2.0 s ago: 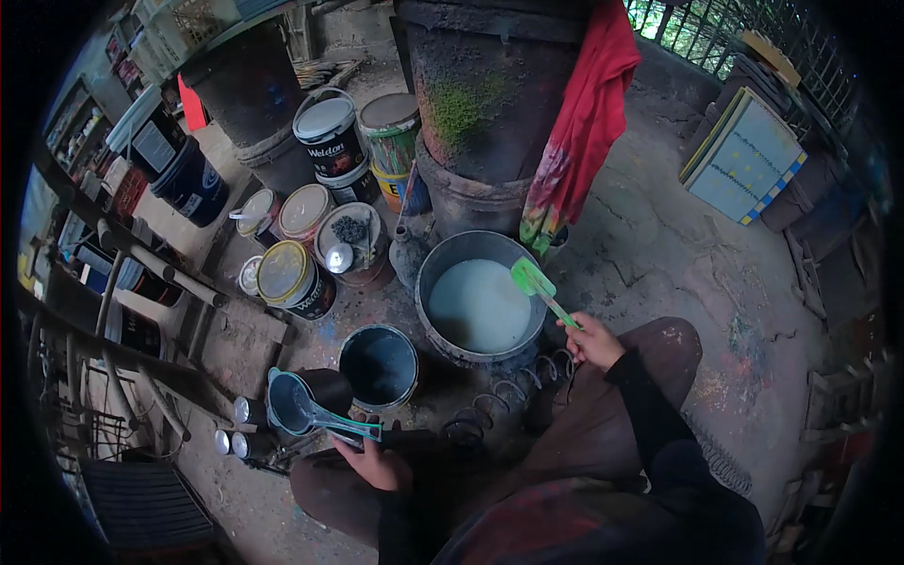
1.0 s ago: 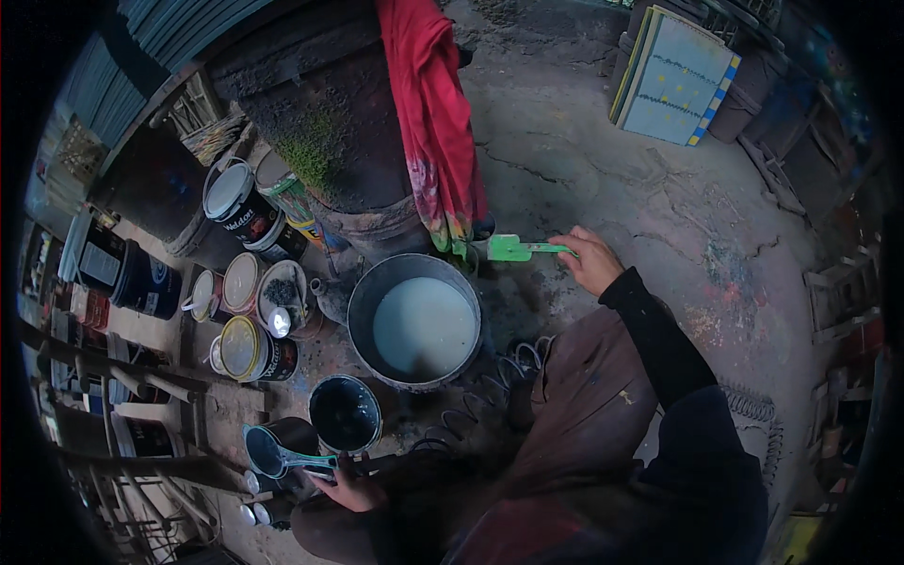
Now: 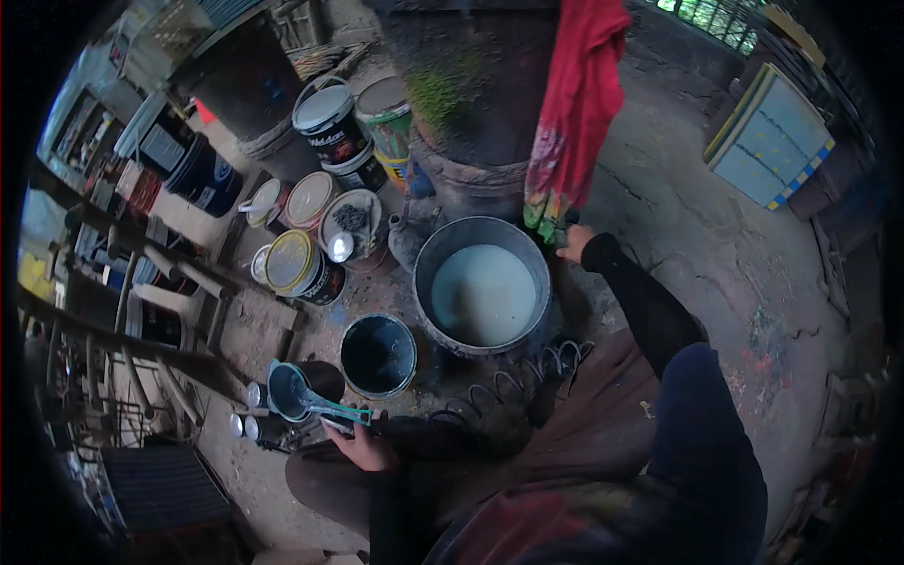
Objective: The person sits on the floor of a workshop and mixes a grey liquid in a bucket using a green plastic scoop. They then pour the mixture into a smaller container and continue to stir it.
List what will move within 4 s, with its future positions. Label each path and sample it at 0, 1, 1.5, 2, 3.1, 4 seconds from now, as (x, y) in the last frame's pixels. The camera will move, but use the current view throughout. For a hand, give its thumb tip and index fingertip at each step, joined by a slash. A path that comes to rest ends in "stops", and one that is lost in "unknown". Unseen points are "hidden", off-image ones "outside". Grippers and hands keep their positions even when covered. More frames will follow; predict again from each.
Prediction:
teal plastic strainer: (299, 395) (324, 407) (401, 422) (680, 441) (460, 380) (275, 470)
spray gun with dark cup: (329, 401) (345, 436) (433, 400) (623, 376) (427, 425) (298, 458)
red and green cloth: (576, 113) (599, 116) (586, 123) (584, 107) stops
left hand: (360, 417)/(324, 411) (370, 435)/(333, 429) (421, 444)/(408, 420) (605, 418)/(636, 360) (445, 436)/(420, 381) (322, 471)/(302, 458)
right hand: (556, 248)/(568, 244) (606, 171)/(597, 168) (564, 264)/(587, 244) (612, 319)/(650, 309) (464, 380)/(459, 359) (391, 384)/(372, 385)

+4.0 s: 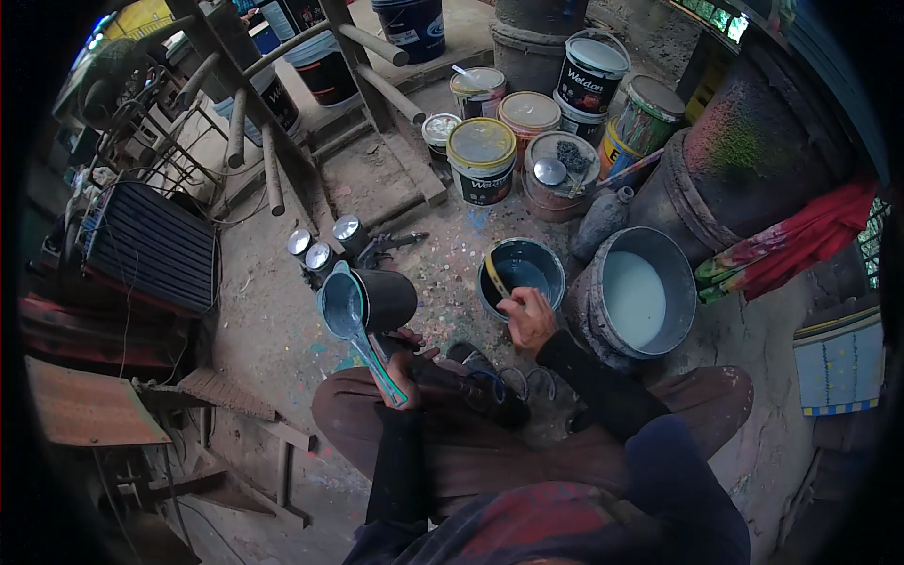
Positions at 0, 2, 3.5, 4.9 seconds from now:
teal plastic strainer: (347, 314) (457, 284) (623, 301) (625, 300)
spray gun with dark cup: (387, 319) (459, 320) (582, 327) (582, 326)
yellow bucket of grey paint: (520, 280) (590, 223) (721, 261) (720, 250)
left hand: (407, 350)/(387, 322) (476, 338)/(451, 308) (584, 347)/(576, 311) (583, 346)/(576, 310)
right hand: (517, 315)/(504, 303) (659, 208)/(641, 174) (783, 229)/(755, 174) (788, 207)/(752, 151)

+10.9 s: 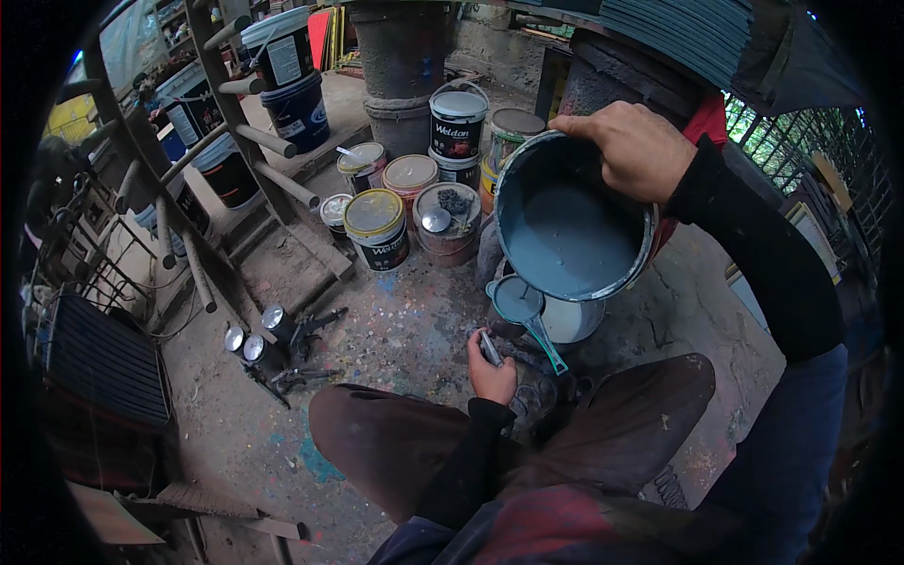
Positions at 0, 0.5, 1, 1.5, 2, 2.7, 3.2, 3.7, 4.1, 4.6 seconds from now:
teal plastic strainer: (520, 304) (519, 304) (514, 306) (510, 307) (503, 306) (491, 308) (478, 311) (445, 317) (400, 319) (369, 334)
spray gun with dark cup: (494, 343) (493, 343) (490, 344) (487, 344) (482, 345) (472, 347) (462, 350) (437, 356) (400, 362) (374, 374)
yellow bucket of grey paint: (575, 215) (574, 215) (568, 216) (563, 218) (557, 216) (535, 218) (517, 220) (491, 221) (449, 229) (424, 282)
left hand: (504, 358)/(481, 330) (505, 359)/(482, 332) (501, 358)/(478, 332) (500, 360)/(478, 332) (496, 360)/(474, 332) (489, 362)/(464, 335) (478, 364)/(453, 338) (457, 367)/(427, 345) (422, 369)/(387, 350) (396, 378)/(361, 365)
right hand: (610, 149)/(565, 122) (608, 150)/(567, 121) (607, 152)/(557, 121) (600, 151)/(548, 122) (592, 148)/(541, 122) (568, 147)/(519, 122) (547, 147)/(499, 128) (522, 156)/(484, 142) (488, 180)/(452, 159) (458, 267)/(448, 243)

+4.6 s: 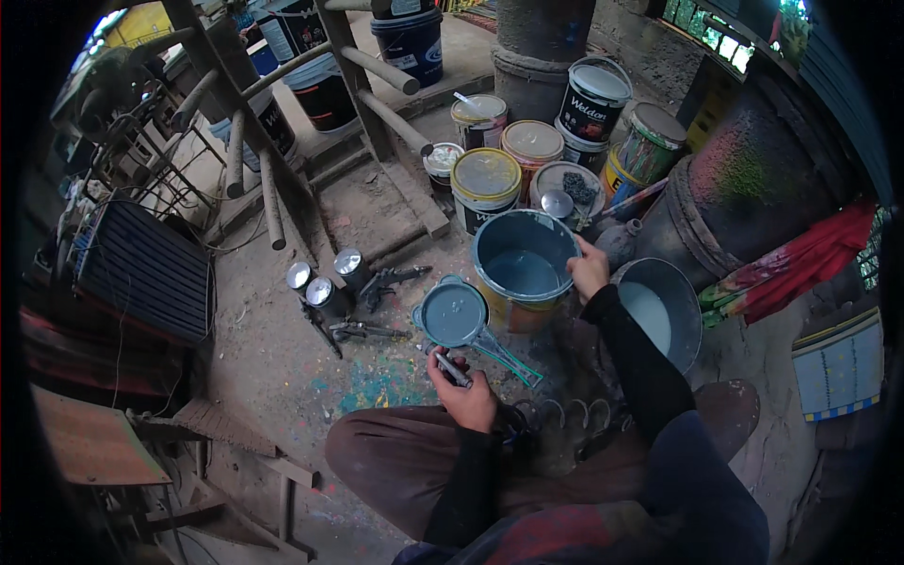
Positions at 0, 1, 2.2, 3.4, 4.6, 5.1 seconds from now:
teal plastic strainer: (459, 318) (493, 319) (491, 327) (562, 305) (601, 316) (605, 321)
spray gun with dark cup: (453, 363) (482, 361) (479, 364) (527, 345) (555, 348) (558, 353)
yellow bucket lid: (486, 174) (486, 174) (495, 199) (524, 260) stops
left hand: (476, 373)/(441, 349) (503, 370)/(472, 344) (499, 369)/(462, 346) (546, 361)/(520, 332) (575, 353)/(552, 336) (582, 359)/(558, 343)
right hand: (568, 265)/(563, 235) (538, 289)/(534, 293) (517, 239)/(515, 234) (595, 346)/(582, 348) (635, 350)/(624, 352) (636, 357)/(627, 358)

